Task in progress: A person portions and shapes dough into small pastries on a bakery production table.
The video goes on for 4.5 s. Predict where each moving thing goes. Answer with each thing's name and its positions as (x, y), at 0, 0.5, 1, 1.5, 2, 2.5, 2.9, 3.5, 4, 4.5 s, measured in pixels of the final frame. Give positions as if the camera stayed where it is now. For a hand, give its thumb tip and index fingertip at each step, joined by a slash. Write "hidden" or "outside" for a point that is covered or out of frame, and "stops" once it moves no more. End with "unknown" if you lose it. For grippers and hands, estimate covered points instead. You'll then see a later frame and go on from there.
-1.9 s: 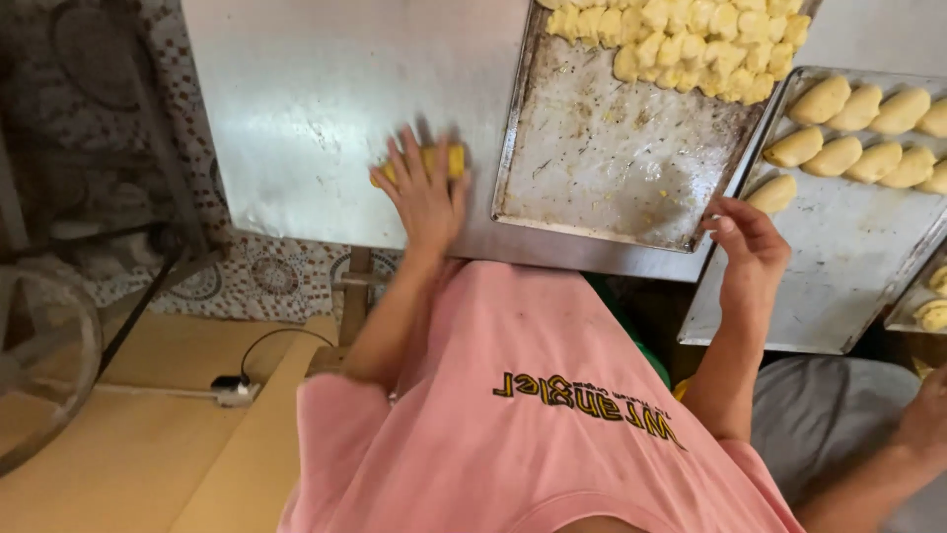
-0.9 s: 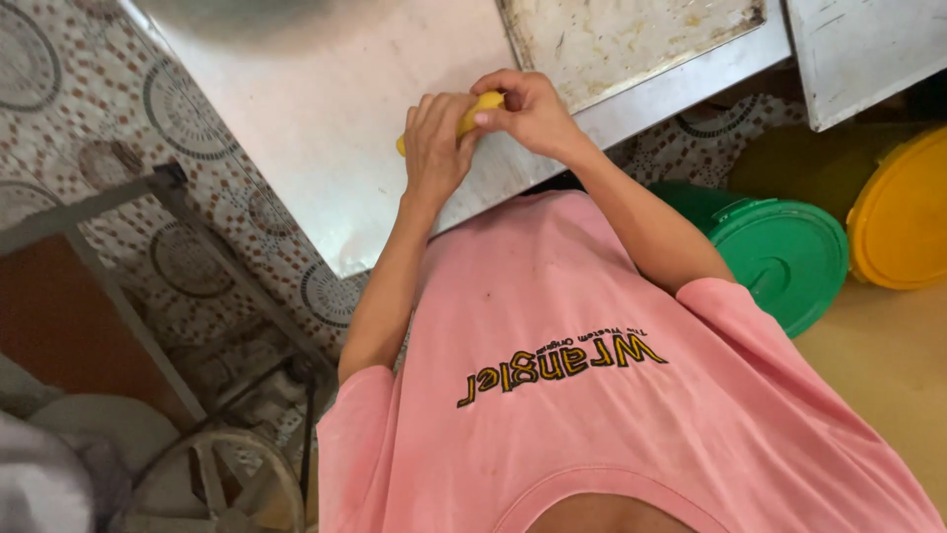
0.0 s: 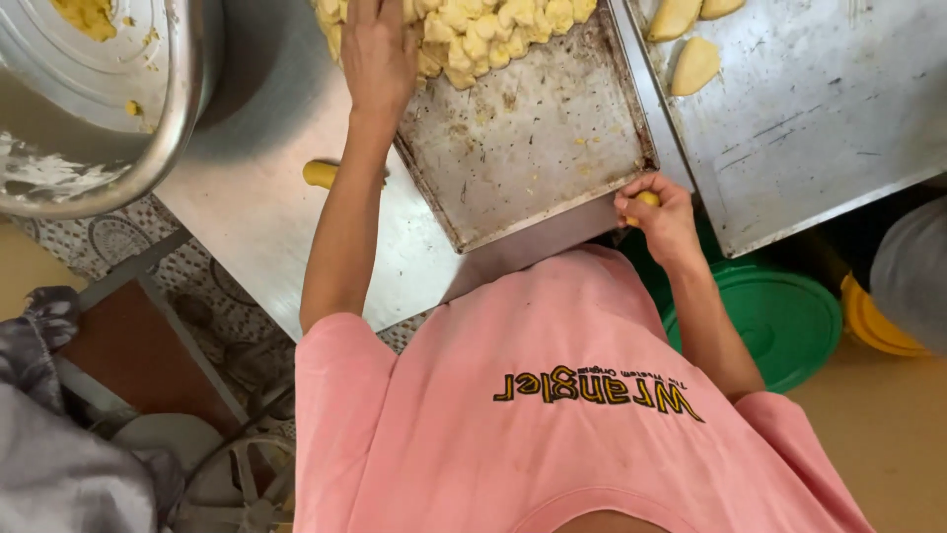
pale dough piece: hidden (374, 53) (381, 252) (358, 316) (351, 280) (371, 297) (360, 312) (267, 358) (262, 379) (287, 342)
yellow filling piece: (644, 204) (561, 201) (438, 259) (397, 313) (366, 297) (384, 310) (369, 325) (266, 355) hidden hidden
left hand: (395, 32)/outside (362, 59)/(365, 48) (379, 250)/(376, 240) (356, 325)/(361, 302) (343, 280)/(358, 271) (369, 308)/(358, 298) (357, 321)/(353, 293) (287, 374)/(270, 333) (246, 377)/(266, 352) (305, 326)/(301, 296)
right hand: (617, 201)/(628, 196) (530, 210)/(540, 202) (399, 262)/(398, 248) (360, 320)/(354, 302) (363, 311)/(362, 281) (373, 303)/(372, 280) (354, 320)/(362, 299) (283, 346)/(282, 324) (282, 374)/(256, 362) (275, 381)/(287, 365)

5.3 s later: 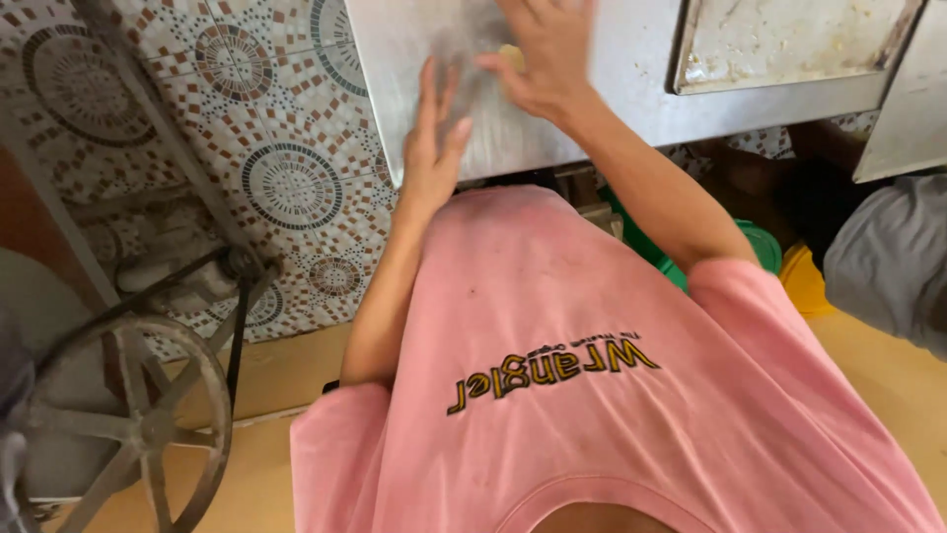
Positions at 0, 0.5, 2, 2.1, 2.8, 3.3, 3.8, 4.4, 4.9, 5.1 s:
yellow filling log: outside outside outside outside outside (633, 35) (643, 24) outside stops
pale dough piece: (511, 58) (495, 70) (897, 39) (900, 32) outside stops
pale dough piece: hidden hidden hidden hidden hidden hidden hidden outside outside (563, 13)
yellow filling piece: hidden hidden hidden hidden hidden hidden (717, 29) (805, 86) (713, 22) outside
left hand: (467, 120)/(424, 62) (445, 119)/(454, 72) (790, 58)/(844, 33) (832, 81)/(892, 34) outside (630, 51)/outside (657, 40)/(661, 6) outside (562, 2)/outside (573, 34)/(551, 2)
right hand: (469, 57)/outside outside (879, 54)/(900, 44) (887, 47)/(918, 23) outside (616, 28)/(627, 3) (708, 23)/(713, 6) (797, 62)/(802, 76) outside (631, 3)/outside

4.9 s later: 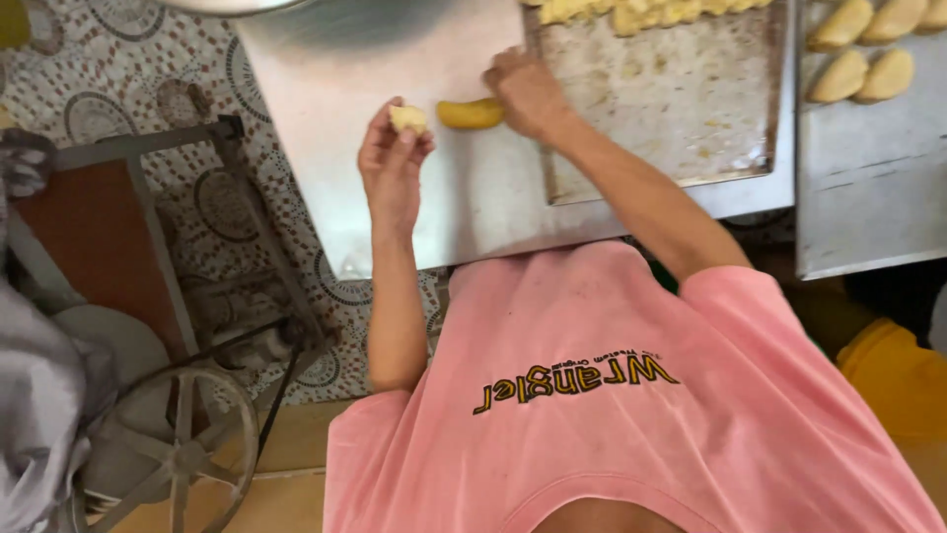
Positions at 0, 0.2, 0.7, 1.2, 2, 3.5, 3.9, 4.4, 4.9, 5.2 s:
pale dough piece: (408, 118) (392, 142) (416, 229) (435, 220) (467, 202) (347, 253) (379, 207) (389, 207) (397, 208) (383, 210)
yellow filling piece: (554, 129) (489, 111) (443, 251) (443, 227) (471, 227) hidden hidden hidden hidden hidden
left hand: (413, 131)/(398, 103) (401, 155)/(386, 135) (425, 226)/(430, 204) (440, 220)/(449, 215) (464, 225)/(464, 192) (374, 235)/(355, 206) (399, 230)/(356, 186) (328, 248)/(292, 211) (359, 239)/(335, 194) (387, 257)/(397, 237)
right hand: (501, 93)/(498, 91) (467, 126)/(461, 103) (409, 266)/(418, 227) (444, 249)/(441, 229) (464, 210)/(471, 193) (333, 276)/(338, 269) (396, 235)/(407, 177) (334, 190)/(341, 141) (389, 179)/(366, 151) (392, 237)/(388, 220)

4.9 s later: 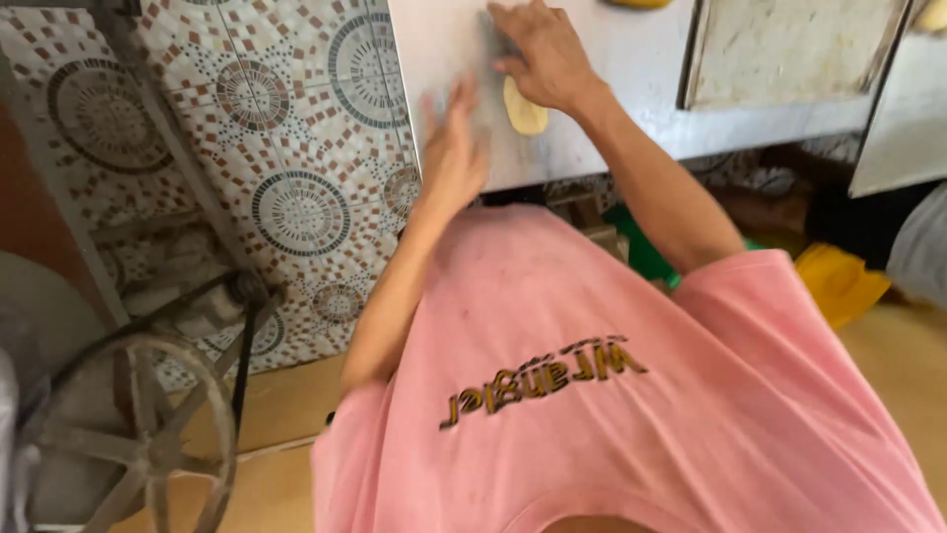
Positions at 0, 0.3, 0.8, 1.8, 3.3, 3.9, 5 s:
pale dough piece: (524, 107) (530, 104) (512, 119) hidden outside stops
pale dough piece: hidden hidden hidden hidden hidden outside (722, 145)
yellow filling piece: hidden hidden hidden hidden (803, 89) outside hidden
left hand: (469, 146)/(462, 80) (507, 168)/(525, 143) (506, 89)/(532, 72) (606, 13)/outside outside outside (692, 134)/(684, 136)
right hand: (513, 69)/(491, 27) (541, 138)/(541, 116) (512, 125)/(515, 114) unknown

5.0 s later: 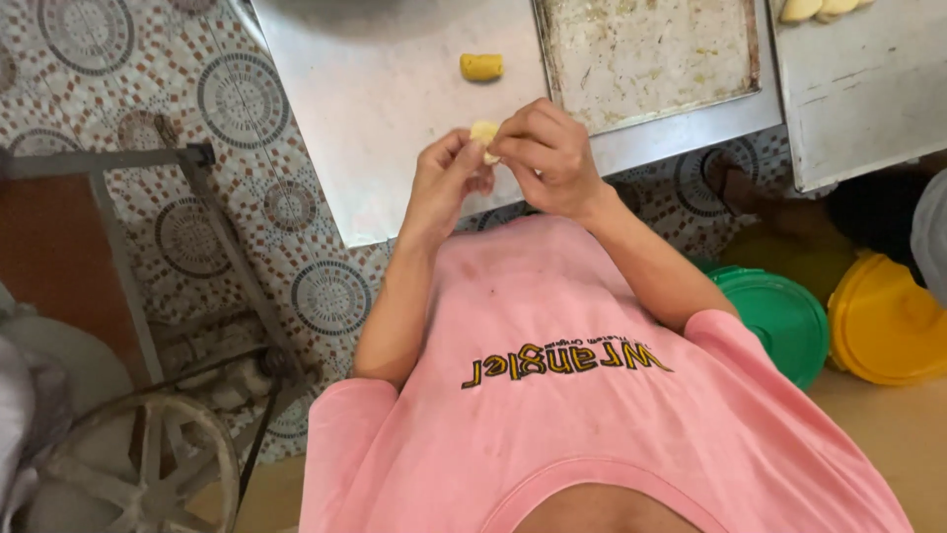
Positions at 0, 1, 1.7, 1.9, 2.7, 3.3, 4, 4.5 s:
pale dough piece: (484, 139) (452, 121) (448, 114) (445, 119) (376, 167) (412, 152) (394, 161) (403, 155)
yellow filling piece: hidden (463, 132) (448, 130) (442, 125) hidden hidden hidden hidden
left hand: (469, 138)/(487, 146) (470, 140)/(462, 119) (437, 129)/(429, 103) (428, 134)/(409, 96) (381, 153)/(379, 127) (437, 168)/(381, 130) (358, 198)/(338, 171) (408, 207)/(415, 171)
right hand: (500, 142)/(494, 147) (464, 147)/(462, 102) (441, 123)/(442, 96) (440, 121)/(442, 93) (390, 177)/(381, 146) (436, 178)/(437, 121) (331, 135)/(349, 95) (433, 167)/(413, 162)

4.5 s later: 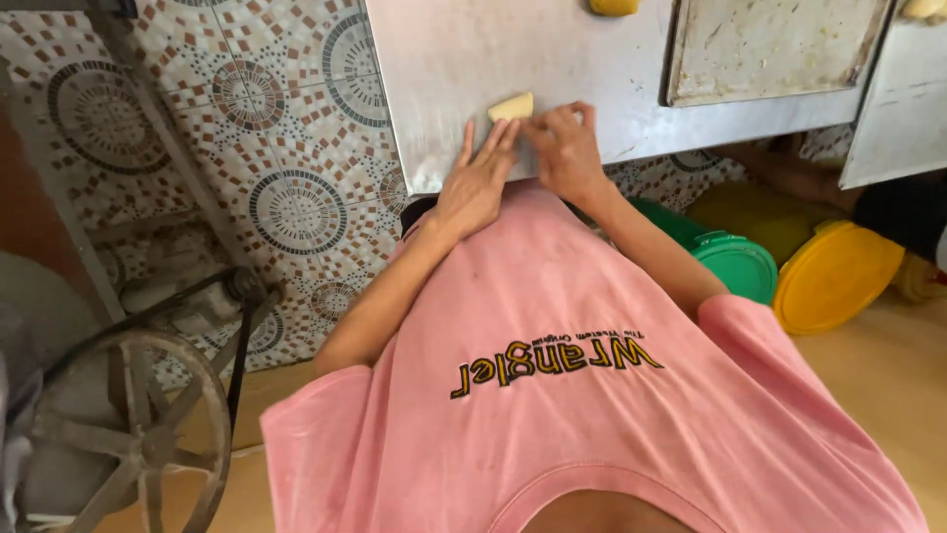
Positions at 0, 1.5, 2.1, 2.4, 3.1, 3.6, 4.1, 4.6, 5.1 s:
yellow filling log: (613, 6) (674, 33) (750, 83) (687, 31) (676, 13) stops
pale dough piece: (511, 108) hidden hidden hidden outside hidden hidden hidden hidden
pale dough piece: hidden hidden hidden hidden hidden (826, 35) (662, 105) (663, 73) (694, 103)
yellow filling piece: hidden hidden hidden (788, 63) (832, 102) (871, 46) (712, 129) (667, 94) (690, 130)
left hand: (496, 166)/(518, 127) (672, 59)/(656, 21) (750, 95)/(765, 79) (687, 49)/(688, 15) outside (831, 73)/(817, 0) (664, 110)/(652, 105) (654, 102)/(640, 64) (679, 119)/(679, 96)

